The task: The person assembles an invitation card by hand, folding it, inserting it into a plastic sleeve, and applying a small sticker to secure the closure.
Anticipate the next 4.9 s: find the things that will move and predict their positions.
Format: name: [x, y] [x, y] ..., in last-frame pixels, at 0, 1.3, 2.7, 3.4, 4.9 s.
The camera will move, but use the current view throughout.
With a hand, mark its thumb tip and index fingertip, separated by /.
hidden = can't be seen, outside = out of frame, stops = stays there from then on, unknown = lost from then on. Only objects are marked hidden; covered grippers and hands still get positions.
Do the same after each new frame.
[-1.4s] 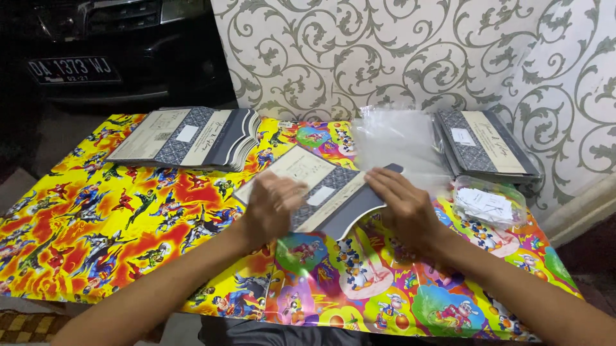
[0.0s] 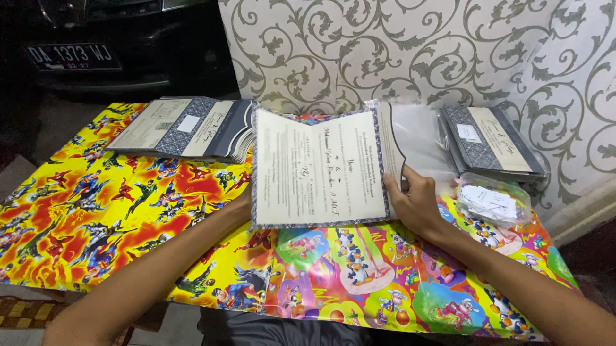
navy and cream invitation card: [325, 169] [338, 194] [342, 176] stops
left hand: [259, 142]/[292, 142] [307, 178]/[293, 147] [316, 193]/[315, 187] stops
right hand: [390, 174]/[389, 185] [365, 205]/[375, 200] [369, 198]/[385, 202] [371, 199]/[384, 203] [391, 181]/[387, 210]

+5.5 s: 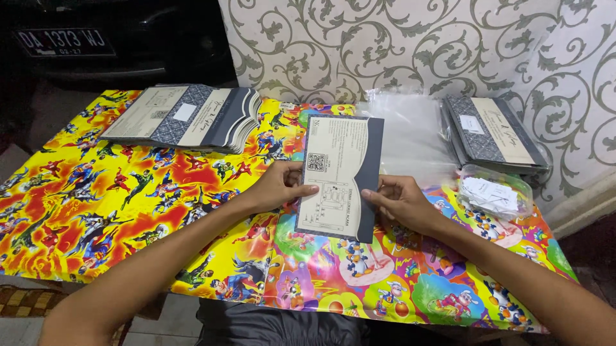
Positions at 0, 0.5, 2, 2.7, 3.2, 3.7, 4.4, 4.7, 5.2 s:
navy and cream invitation card: [340, 178] [354, 162] [327, 166] [327, 191] [344, 203] [353, 208] [346, 210] [355, 214] [336, 194]
left hand: [319, 189]/[317, 180] [306, 168]/[308, 180] [263, 137]/[308, 140] [329, 182]/[321, 190] [315, 192]/[288, 168] [323, 194]/[310, 197] [321, 194]/[317, 189] [321, 191]/[314, 187] [309, 163]/[291, 135]
right hand: [368, 194]/[374, 200] [370, 193]/[367, 193] [382, 196]/[364, 183] [371, 199]/[364, 183] [370, 190]/[361, 189] [363, 203]/[358, 219] [376, 192]/[369, 186] [372, 212]/[356, 197] [369, 190]/[365, 176]

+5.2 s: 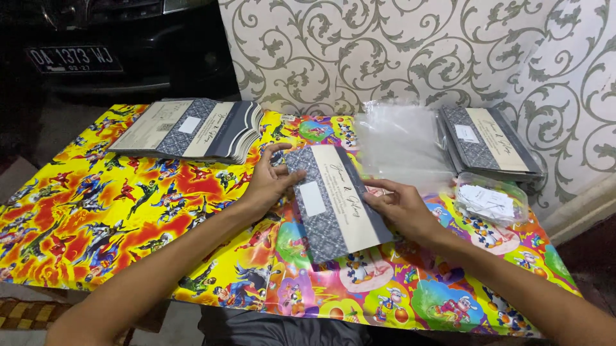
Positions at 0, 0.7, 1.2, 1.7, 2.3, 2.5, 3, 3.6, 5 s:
navy and cream invitation card: [335, 202] [333, 205] [335, 209] [332, 207] [332, 207] [333, 205] [325, 174] stops
clear plastic sleeve: hidden [397, 143] [398, 146] [395, 150] [391, 159] [394, 158] [372, 198] [345, 221] [340, 223]
left hand: [308, 172]/[291, 145] [318, 211]/[317, 188] [317, 204]/[311, 191] [315, 178]/[310, 151] [311, 181]/[310, 179] [321, 219]/[316, 186] [315, 199]/[304, 180] [322, 205]/[325, 184] [319, 209]/[324, 198]
right hand: [368, 197]/[363, 184] [404, 177]/[403, 155] [407, 167]/[406, 164] [431, 157]/[427, 150] [375, 188]/[391, 167] [395, 173]/[406, 162] [376, 197]/[378, 192] [362, 217]/[360, 205] [356, 230]/[357, 220]

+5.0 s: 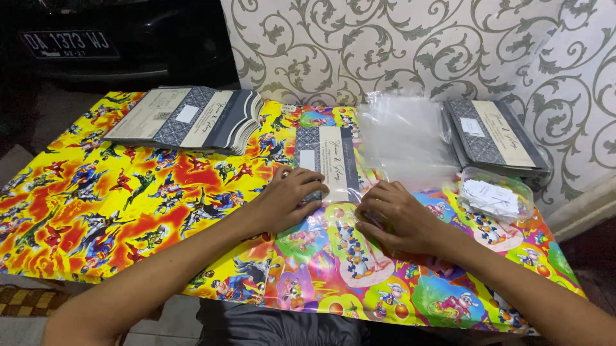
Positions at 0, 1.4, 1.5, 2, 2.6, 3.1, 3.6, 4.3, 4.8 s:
left hand: [321, 203]/[325, 192] [315, 198]/[327, 182] [315, 198]/[327, 183] [315, 199]/[327, 182] [315, 199]/[327, 181] [315, 198]/[328, 182] [314, 197]/[328, 181] [323, 198]/[324, 194] [319, 199]/[321, 204]
right hand: [358, 225]/[359, 215] [362, 220]/[362, 221] [363, 220]/[360, 219] [365, 223]/[358, 221] [367, 225]/[358, 224] [364, 228]/[357, 229] [369, 235]/[365, 238] [372, 197]/[382, 192] [359, 225]/[362, 213]

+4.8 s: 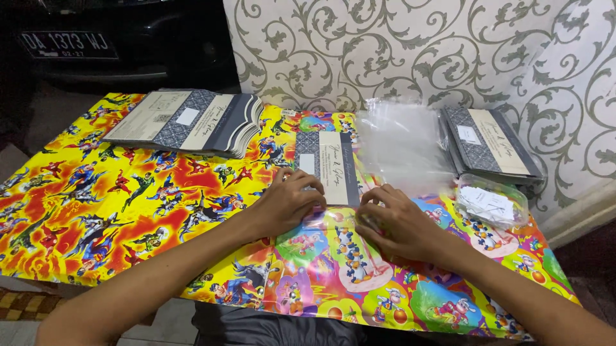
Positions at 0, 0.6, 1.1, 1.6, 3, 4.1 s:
left hand: [318, 203]/[320, 207] [310, 171]/[303, 211] [320, 190]/[313, 192] [320, 192]/[316, 187] [319, 210]/[319, 191] [321, 222]/[321, 220]
right hand: [358, 229]/[361, 217] [379, 192]/[380, 195] [365, 211]/[370, 192] [367, 202]/[378, 170] [379, 200]/[381, 176] [379, 213]/[370, 181]

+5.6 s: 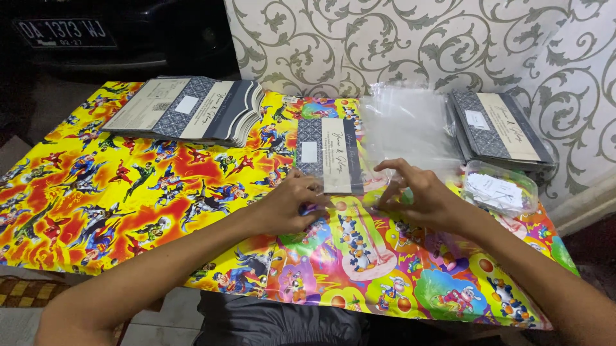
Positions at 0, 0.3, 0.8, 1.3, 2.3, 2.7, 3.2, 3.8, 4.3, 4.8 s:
navy and cream invitation card: [328, 156] [328, 156] [328, 156] [328, 156] [328, 156] [328, 156] [306, 149] [299, 140] [276, 78] [360, 141]
clear plastic sleeve: [346, 210] [346, 212] [348, 213] [346, 214] [349, 212] [350, 214] [345, 214] [340, 217] [341, 217] [345, 224]
left hand: [326, 213]/[325, 212] [322, 219]/[316, 219] [321, 233]/[314, 220] [322, 234]/[323, 224] [323, 232]/[331, 219] [313, 212]/[335, 204] [301, 171]/[286, 169] [277, 161]/[261, 126] [261, 124]/[239, 109] [330, 183]/[329, 158]
right hand: [383, 208]/[373, 175] [391, 215]/[374, 168] [396, 218]/[375, 166] [380, 228]/[362, 169] [380, 182]/[391, 150] [383, 177]/[388, 150] [361, 205]/[358, 183] [355, 209]/[351, 195] [359, 203]/[350, 170] [388, 170]/[387, 149]

